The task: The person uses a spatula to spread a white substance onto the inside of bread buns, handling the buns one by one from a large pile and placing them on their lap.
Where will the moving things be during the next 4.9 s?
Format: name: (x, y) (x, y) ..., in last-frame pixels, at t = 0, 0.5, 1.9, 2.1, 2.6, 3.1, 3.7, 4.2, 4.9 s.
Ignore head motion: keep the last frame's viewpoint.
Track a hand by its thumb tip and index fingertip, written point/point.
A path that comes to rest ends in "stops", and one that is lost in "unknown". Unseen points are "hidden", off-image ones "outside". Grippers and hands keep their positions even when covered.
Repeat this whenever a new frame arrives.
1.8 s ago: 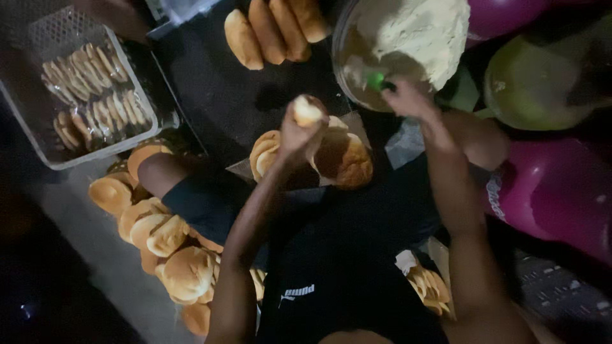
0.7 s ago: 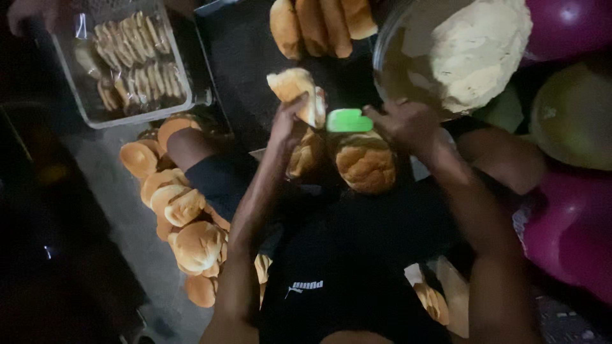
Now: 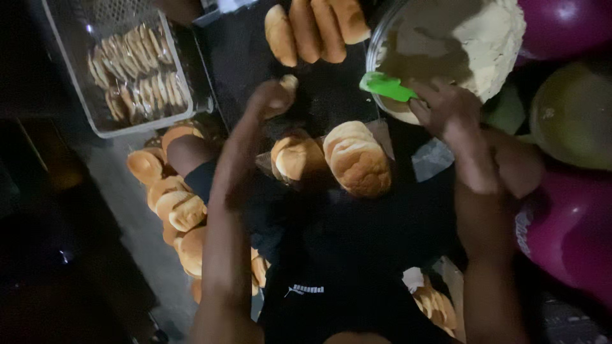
green spatula: (387, 87) (419, 86) (350, 118) (352, 132) (388, 86) (462, 84) (411, 100) (377, 114) (350, 118)
bread bun: (286, 86) (232, 43) hidden hidden hidden hidden hidden hidden hidden
bread bun: (363, 170) (363, 170) (311, 102) (303, 96) (281, 96) (242, 48) (236, 46) hidden hidden
bread bun: hidden hidden (364, 160) (364, 160) (364, 160) (364, 160) (356, 157) (342, 135) (318, 103)
left hand: (287, 93)/(282, 92) (337, 131)/(334, 106) (315, 106)/(327, 102) (306, 93)/(314, 87) (303, 100)/(300, 84) (282, 72)/(263, 59) (373, 171)/(382, 148) (300, 118)/(334, 119) (315, 106)/(328, 103)
right hand: (410, 104)/(411, 82) (451, 99)/(448, 96) (375, 117)/(369, 106) (376, 121)/(370, 113) (420, 97)/(415, 81) (473, 92)/(483, 86) (424, 106)/(438, 100) (399, 118)/(396, 107) (370, 116)/(371, 105)

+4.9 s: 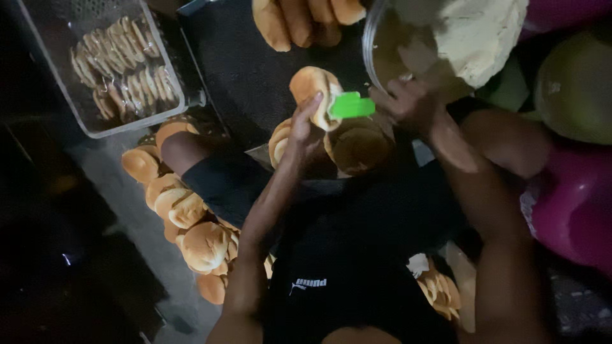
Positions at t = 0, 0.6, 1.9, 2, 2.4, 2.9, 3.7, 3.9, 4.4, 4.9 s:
green spatula: (352, 106) (389, 81) (487, 76) (471, 78) (488, 20) (455, 38) (383, 88) (380, 90) (338, 126) (328, 140)
bread bun: (317, 96) (286, 77) outside outside outside outside hidden hidden hidden hidden
bread bun: (360, 146) (360, 146) (358, 167) (361, 170) (355, 173) (319, 138) (310, 121) (307, 124) (307, 129) (284, 111)
left hand: (316, 93)/(329, 89) (288, 84)/(284, 70) (362, 167)/(368, 148) (366, 172)/(372, 154) (356, 167)/(354, 150) (306, 137)/(325, 121) (283, 110)/(310, 99) (284, 108)/(313, 101) (300, 111)/(321, 106) (302, 108)/(316, 101)
right hand: (373, 103)/(374, 92) (421, 85)/(417, 73) (481, 95)/(485, 98) (469, 98)/(471, 101) (486, 38)/(483, 39) (454, 63)/(469, 53) (392, 113)/(396, 110) (389, 108)/(392, 104) (360, 127)/(354, 118) (356, 133)/(351, 126)

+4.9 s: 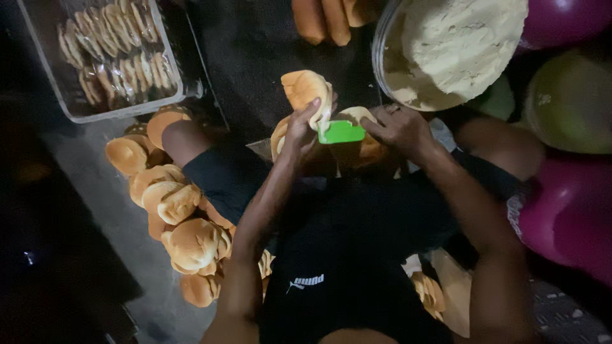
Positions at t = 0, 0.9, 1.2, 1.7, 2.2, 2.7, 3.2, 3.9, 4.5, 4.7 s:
green spatula: (342, 133) (446, 69) (469, 51) (429, 81) (382, 83) (361, 97) (393, 75) (421, 58) (427, 60) (424, 69)
bread bun: (308, 97) (283, 31) outside (270, 1) (270, 1) hidden hidden hidden hidden hidden
bread bun: hidden (365, 134) (365, 134) (349, 135) (348, 111) (344, 83) (273, 44) (261, 16) outside outside
left hand: (317, 98)/(330, 92) (291, 20)/(276, 15) (324, 41)/(300, 8) (359, 154)/(362, 123) (319, 93)/(342, 95) (323, 86)/(341, 85) (279, 55)/(273, 42) (269, 31)/(253, 21) (291, 10)/outside (335, 109)/(334, 78)
right hand: (372, 126)/(367, 119) (469, 93)/(473, 77) (473, 78)/(480, 67) (425, 100)/(429, 97) (395, 96)/(397, 85) (386, 106)/(381, 90) (417, 90)/(414, 76) (446, 78)/(448, 59) (444, 79)/(451, 61) (442, 84)/(441, 76)

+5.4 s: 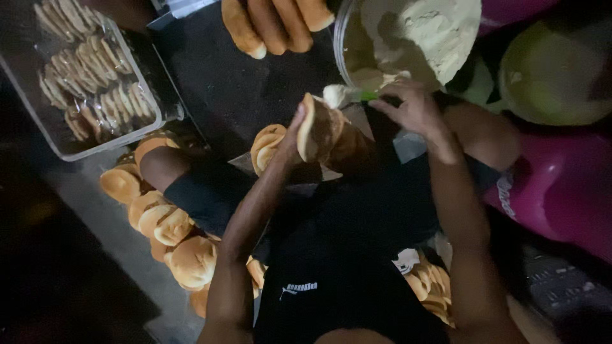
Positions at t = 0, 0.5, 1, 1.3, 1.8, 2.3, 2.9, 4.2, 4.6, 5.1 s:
green spatula: (356, 95) (343, 101) (369, 85) (376, 79) (410, 65) (383, 86) (332, 96) (361, 73) (442, 26) (399, 73)
bread bun: (319, 128) (316, 98) (271, 78) (272, 88) (247, 18) (232, 26) (232, 26) hidden hidden hidden
bread bun: hidden hidden (339, 131) (339, 131) (339, 131) (326, 127) (305, 115) (260, 79) (220, 15) (223, 31)
bread bun: hidden hidden hidden hidden hidden hidden hidden (335, 131) (335, 131) (321, 128)
left hand: (303, 107)/(324, 110) (307, 94)/(324, 94) (269, 79)/(276, 70) (285, 84)/(280, 73) (268, 63)/(250, 39) (323, 143)/(335, 103) (285, 94)/(319, 91) (285, 79)/(283, 65) (253, 51)/(234, 37) (349, 155)/(326, 118)
right hand: (374, 107)/(377, 87) (364, 107)/(360, 97) (398, 91)/(388, 79) (406, 88)/(401, 71) (425, 77)/(428, 75) (394, 90)/(400, 88) (355, 104)/(351, 94) (392, 85)/(385, 63) (445, 51)/(451, 45) (399, 100)/(402, 102)

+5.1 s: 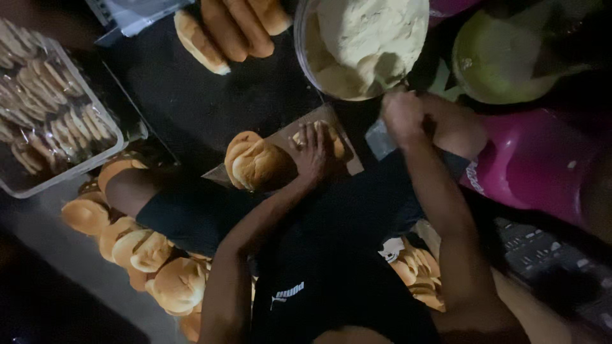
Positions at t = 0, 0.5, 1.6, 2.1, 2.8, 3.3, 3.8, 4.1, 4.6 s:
green spatula: (390, 80) (364, 85) (434, 43) (431, 43) (344, 90) (338, 92) (324, 107) (328, 96) (328, 113)
bread bun: (319, 140) (336, 126) (374, 63) (355, 58) (333, 90) (329, 103) (304, 116) (305, 96) (303, 87)
left hand: (342, 163)/(318, 126) (322, 132)/(310, 102) (373, 89)/(365, 64) (344, 69)/(339, 61) (296, 95)/(320, 80) (275, 84)/(313, 80) (289, 95)/(301, 98) (294, 97)/(305, 91) (294, 96)/(297, 88)
right hand: (390, 107)/(394, 109) (372, 96)/(375, 93) (435, 48)/(421, 64) (432, 52)/(418, 68) (350, 102)/(355, 112) (361, 100)/(358, 87) (353, 103)/(348, 96) (356, 101)/(351, 90) (352, 104)/(349, 91)

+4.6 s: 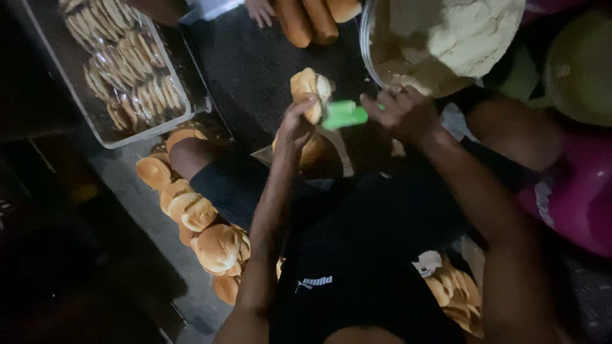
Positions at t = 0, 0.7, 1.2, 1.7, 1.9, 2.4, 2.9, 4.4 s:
green spatula: (344, 116) (390, 64) (393, 69) (433, 78) (415, 87) (380, 79) (365, 89) (385, 60)
bread bun: (310, 94) (286, 80) (288, 29) (268, 22) (268, 22) (268, 22) (268, 22) hidden
bread bun: (308, 153) (308, 153) (308, 153) (291, 153) (320, 163) (299, 94) (307, 100) (282, 55)
left hand: (312, 97)/(317, 88) (297, 83)/(293, 73) (278, 52)/(285, 46) (306, 153)/(306, 138) (307, 152)/(307, 135) (276, 101)/(305, 87) (293, 90)/(309, 76) (285, 62)/(280, 63)
right hand: (370, 107)/(367, 94) (422, 81)/(421, 64) (423, 86)/(421, 67) (448, 83)/(455, 85) (431, 91)/(436, 91) (390, 90)/(387, 90) (375, 100)/(378, 96) (413, 78)/(412, 57)

